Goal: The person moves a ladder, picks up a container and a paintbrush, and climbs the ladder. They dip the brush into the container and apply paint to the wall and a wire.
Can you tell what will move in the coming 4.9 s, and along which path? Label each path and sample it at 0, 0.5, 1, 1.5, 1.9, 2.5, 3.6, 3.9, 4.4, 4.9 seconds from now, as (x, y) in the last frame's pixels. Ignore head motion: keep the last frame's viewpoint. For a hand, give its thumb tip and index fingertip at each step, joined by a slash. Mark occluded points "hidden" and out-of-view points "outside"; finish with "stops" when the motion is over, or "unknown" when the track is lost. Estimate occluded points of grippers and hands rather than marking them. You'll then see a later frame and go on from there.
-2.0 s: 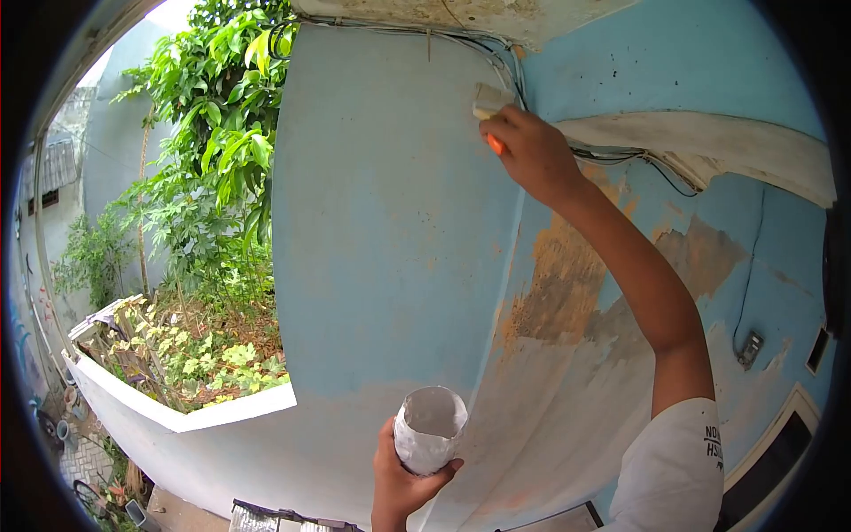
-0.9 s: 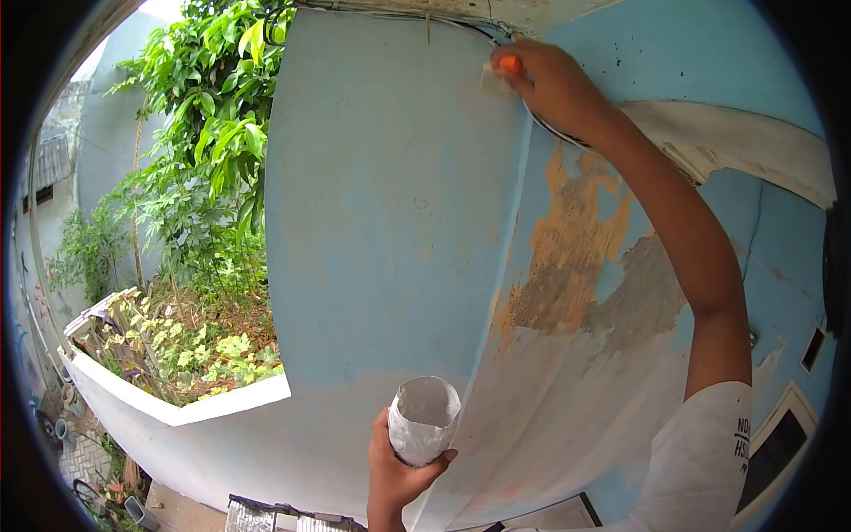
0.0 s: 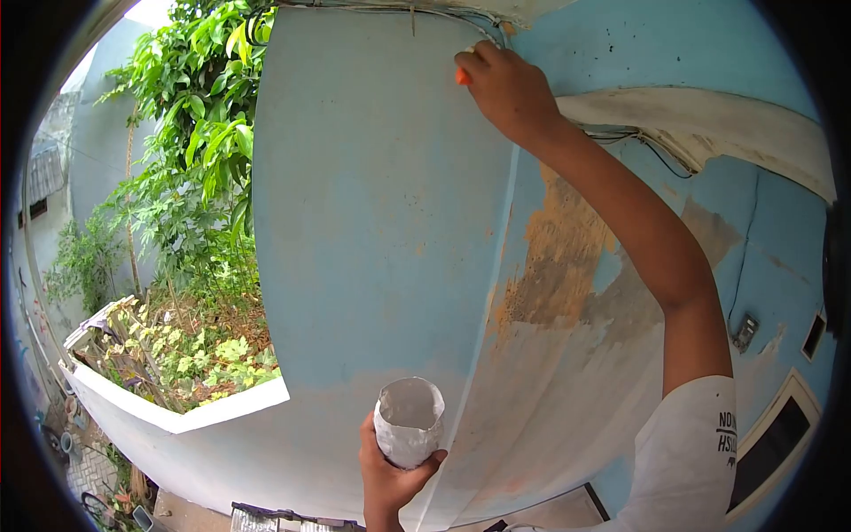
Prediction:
white cut plastic paint container: (408, 422) (418, 422) (408, 421) (419, 423) (415, 423) (438, 433) (459, 440) (446, 435) (449, 433) (434, 424)
wooden paintbrush with orange tip: (469, 69) (476, 157) (479, 186) (494, 86) (487, 313) (534, 357) (505, 392) (510, 378) (498, 384) (546, 119)
left hand: (445, 452)/(389, 406) (448, 453)/(393, 407) (442, 451)/(387, 406) (449, 454)/(396, 407) (448, 454)/(392, 406) (463, 468)/(405, 411) (483, 471)/(428, 416) (478, 463)/(421, 413) (478, 463)/(424, 416) (469, 454)/(409, 409)
right hand: (473, 76)/(471, 68) (472, 157)/(479, 151) (470, 216)/(474, 207) (500, 110)/(495, 103) (501, 328)/(498, 321) (595, 344)/(586, 333) (525, 395)/(524, 379) (538, 366)/(535, 358) (518, 393)/(509, 377) (566, 102)/(560, 108)

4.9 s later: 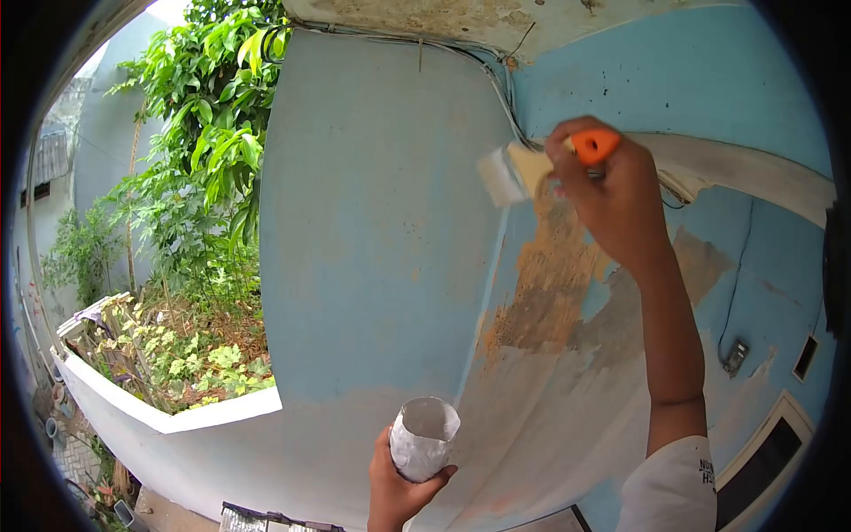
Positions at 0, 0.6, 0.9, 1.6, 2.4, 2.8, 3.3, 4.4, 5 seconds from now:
wooden paintbrush with orange tip: (539, 166) (525, 53) (531, 56) (528, 90) (516, 64) (524, 55) (521, 63) (510, 90) (516, 119)
right hand: (557, 152)/(552, 156) (518, 43)/(526, 42) (525, 41)/(530, 43) (521, 65)/(531, 68) (511, 60)/(512, 57) (523, 53)/(525, 51) (523, 66)/(523, 63) (508, 95)/(507, 90) (518, 115)/(516, 112)

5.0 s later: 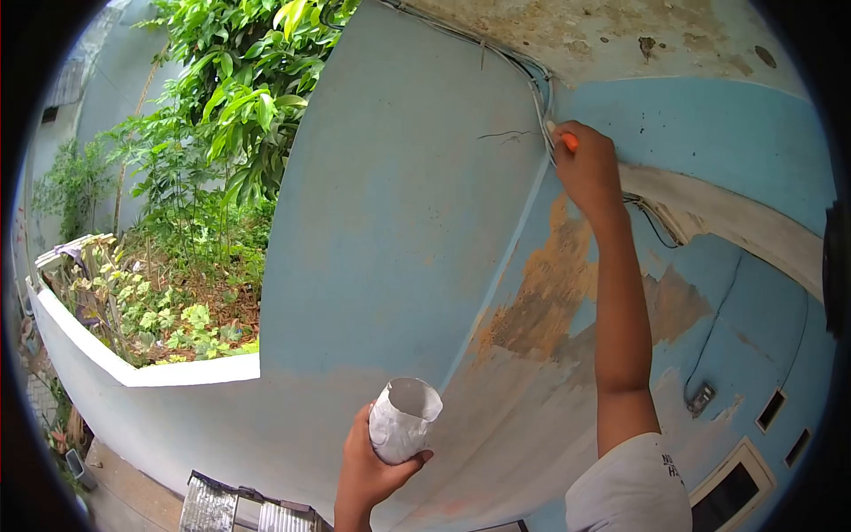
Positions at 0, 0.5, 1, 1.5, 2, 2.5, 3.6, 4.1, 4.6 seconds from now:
wooden paintbrush with orange tip: (558, 134) (573, 126) (573, 104) (561, 70) (549, 72) (570, 84) (560, 94) (558, 77) (567, 104)
right hand: (562, 131)/(559, 128) (576, 109)/(574, 107) (573, 103)/(571, 99) (565, 72)/(561, 71) (556, 67)/(551, 65) (570, 72)/(568, 70) (559, 73)/(559, 72) (556, 70)/(559, 75) (562, 81)/(561, 83)

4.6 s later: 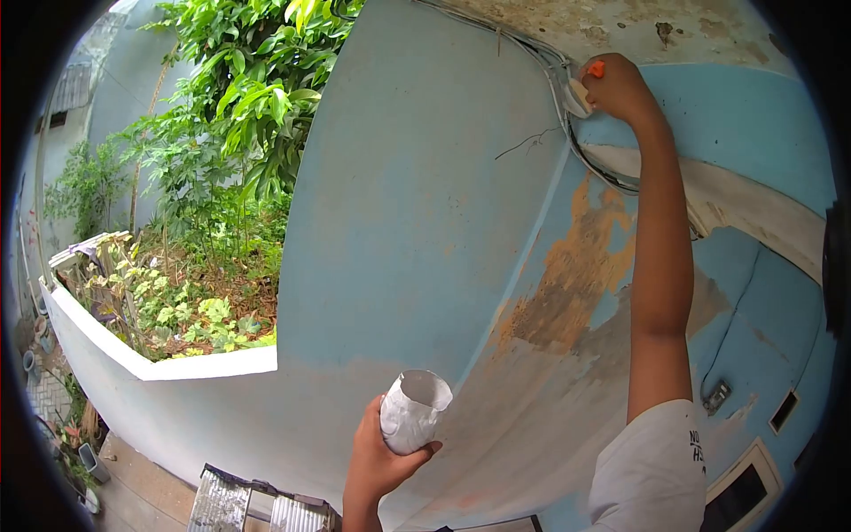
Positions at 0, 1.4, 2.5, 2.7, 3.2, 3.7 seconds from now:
white cut plastic paint container: (415, 411) (451, 432) (444, 426) (442, 432) (441, 440) (438, 433)
wooden paintbrush with orange tip: (585, 89) (547, 420) (556, 380) (531, 382) (486, 393) (496, 381)
left hand: (437, 445)/(393, 395) (471, 465)/(434, 416) (461, 462)/(421, 405) (457, 465)/(419, 405) (452, 473)/(415, 412) (454, 467)/(409, 409)
right hand: (579, 66)/(578, 68) (586, 420)/(572, 421) (609, 375)/(603, 358) (582, 366)/(577, 354) (507, 401)/(494, 386) (516, 388)/(504, 372)

